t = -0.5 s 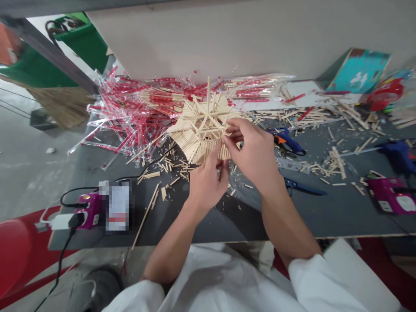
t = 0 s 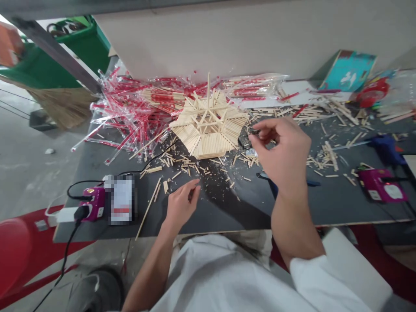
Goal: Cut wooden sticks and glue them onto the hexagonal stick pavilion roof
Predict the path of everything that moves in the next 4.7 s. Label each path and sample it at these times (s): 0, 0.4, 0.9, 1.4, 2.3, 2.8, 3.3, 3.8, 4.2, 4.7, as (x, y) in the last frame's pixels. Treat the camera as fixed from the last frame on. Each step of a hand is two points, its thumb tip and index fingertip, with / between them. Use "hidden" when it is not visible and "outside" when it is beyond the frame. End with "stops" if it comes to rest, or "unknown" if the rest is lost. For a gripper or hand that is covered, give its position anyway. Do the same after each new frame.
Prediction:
long wooden stick: (148, 209) (148, 209) (148, 209) (148, 209) (151, 206) (152, 205) (148, 204) (144, 202) (209, 196) (264, 204)
left hand: (198, 190)/(199, 183) (188, 193)/(190, 188) (189, 195)/(191, 191) (175, 243)/(177, 230) (142, 237)/(141, 229) (142, 235)/(142, 235) unknown
right hand: (254, 137)/(253, 131) (260, 193)/(259, 188) (255, 202)/(251, 201) (253, 206)/(254, 208) (252, 209)/(249, 212) (256, 206)/(248, 211) (260, 204)/(255, 209) (255, 202)/(255, 206) (255, 201)/(253, 205) (258, 197)/(252, 195)

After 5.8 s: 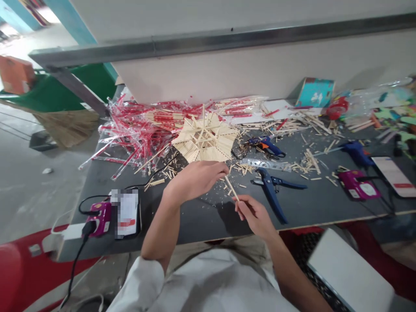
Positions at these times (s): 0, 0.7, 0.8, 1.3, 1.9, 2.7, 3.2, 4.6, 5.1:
long wooden stick: (230, 186) (224, 172) (223, 178) (219, 180) (217, 163) (258, 173) (261, 171) (216, 127) (215, 124)
left hand: (224, 174)/(228, 175) (216, 159)/(217, 150) (221, 169)/(222, 165) (216, 167)/(216, 166) (204, 150)/(207, 146) (210, 173)/(214, 167) (213, 177)/(220, 176) (201, 107)/(200, 103) (204, 111)/(205, 105)
right hand: (241, 203)/(234, 200) (230, 190)/(227, 189) (228, 193)/(226, 192) (226, 193)/(222, 191) (227, 180)/(224, 180) (238, 175)/(240, 175) (242, 180)/(241, 178) (227, 143)/(220, 153) (222, 136)/(218, 151)

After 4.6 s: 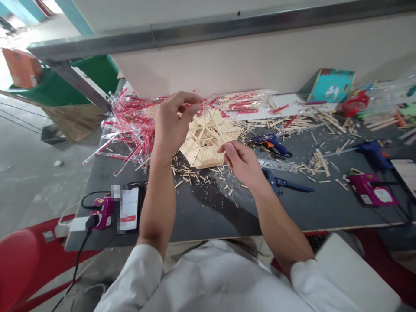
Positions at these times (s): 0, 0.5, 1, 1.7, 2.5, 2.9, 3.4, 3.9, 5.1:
long wooden stick: (215, 127) (214, 123) (213, 123) (212, 123) (212, 122) (212, 122) (213, 123) (213, 125) (219, 194)
left hand: (199, 105)/(199, 99) (203, 108)/(205, 102) (202, 105)/(206, 101) (203, 98)/(207, 101) (205, 104)/(207, 102) (204, 104)/(206, 102) (206, 105)/(206, 104) (205, 105)/(205, 103) (210, 194)/(211, 197)
right hand: (226, 144)/(220, 154) (222, 136)/(218, 151) (221, 135)/(216, 151) (219, 133)/(213, 149) (221, 135)/(216, 145) (220, 136)/(216, 145) (220, 135)/(218, 144) (219, 139)/(220, 143) (222, 200)/(224, 203)

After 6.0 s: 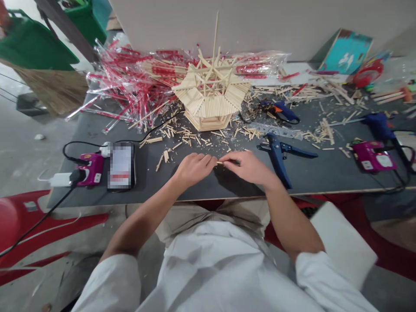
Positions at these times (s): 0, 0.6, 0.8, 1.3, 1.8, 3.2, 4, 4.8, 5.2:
long wooden stick: (218, 162) (229, 152) (233, 147) (238, 136) (241, 139) (240, 138) (235, 138) (233, 138) (229, 137)
blue cutting pliers: (279, 150) (279, 153) (280, 156) (243, 159) (241, 158) (239, 157) (235, 156) (233, 156) (229, 154)
left hand: (212, 162)/(210, 163) (214, 158)/(215, 155) (216, 155)/(222, 153) (218, 147)/(221, 146) (223, 147)/(224, 147) (221, 148)/(225, 146) (214, 150)/(222, 147) (210, 151)/(220, 146) (210, 150)/(216, 146)
right hand: (227, 164)/(222, 163) (278, 160)/(289, 146) (281, 163)/(277, 161) (242, 170)/(236, 161) (237, 168)/(232, 159) (236, 167)/(231, 163) (233, 166)/(228, 161) (230, 164)/(231, 171) (227, 161)/(231, 171)

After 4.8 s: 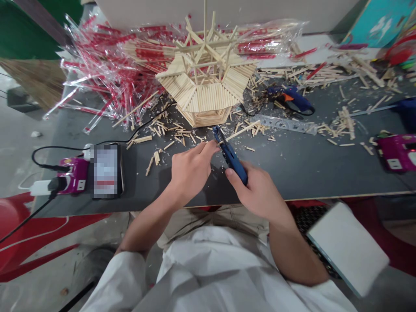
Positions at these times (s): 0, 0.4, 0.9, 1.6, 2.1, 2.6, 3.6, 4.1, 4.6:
long wooden stick: (232, 137) (227, 135) (217, 147) (194, 146) (203, 114) (223, 42) outside outside outside
blue cutting pliers: (232, 159) (227, 155) (231, 157) (241, 159) (238, 150) (236, 153) stops
left hand: (205, 154)/(216, 146) (205, 151)/(212, 146) (213, 153)/(215, 155) (190, 156)/(195, 151) (206, 116)/(216, 128) (217, 11)/outside outside outside outside
right hand: (228, 169)/(230, 176) (225, 165)/(231, 174) (233, 166)/(237, 177) (242, 172)/(255, 163) (242, 151)/(243, 139) (229, 48)/(232, 75) (233, 41)/(234, 61) (232, 41)/(232, 62) (235, 36)/(236, 60)

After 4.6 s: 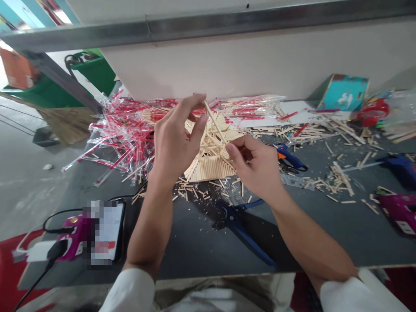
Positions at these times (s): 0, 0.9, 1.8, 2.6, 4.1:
left hand: (205, 116)/(206, 96) (205, 118)/(209, 100) (206, 117)/(211, 100) (221, 118)/(208, 99) (220, 120)/(207, 97)
right hand: (228, 146)/(230, 154) (225, 147)/(227, 155) (224, 148)/(227, 154) (220, 151)/(223, 150) (222, 151)/(224, 153)

